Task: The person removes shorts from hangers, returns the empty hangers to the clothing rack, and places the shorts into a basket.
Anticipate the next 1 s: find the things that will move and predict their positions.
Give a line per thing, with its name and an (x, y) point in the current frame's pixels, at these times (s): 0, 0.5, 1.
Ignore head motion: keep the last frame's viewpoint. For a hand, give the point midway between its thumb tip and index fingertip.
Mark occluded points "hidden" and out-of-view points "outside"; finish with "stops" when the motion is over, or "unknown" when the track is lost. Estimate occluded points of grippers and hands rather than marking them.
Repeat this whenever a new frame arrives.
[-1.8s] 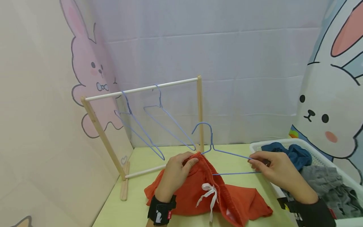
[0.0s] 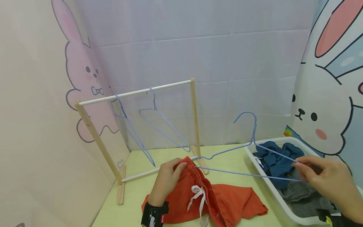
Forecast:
blue wire hanger: (252, 154) (246, 137) (217, 114)
right hand: (296, 165) (287, 149) (249, 126)

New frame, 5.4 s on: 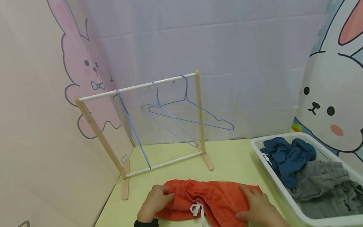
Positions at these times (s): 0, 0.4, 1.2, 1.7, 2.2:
orange drawstring shorts: (207, 200) (210, 200) (225, 203) (230, 195) (261, 169)
left hand: (170, 197) (178, 198) (215, 194) (226, 180) (257, 152)
right hand: (236, 201) (231, 202) (227, 198) (231, 187) (266, 165)

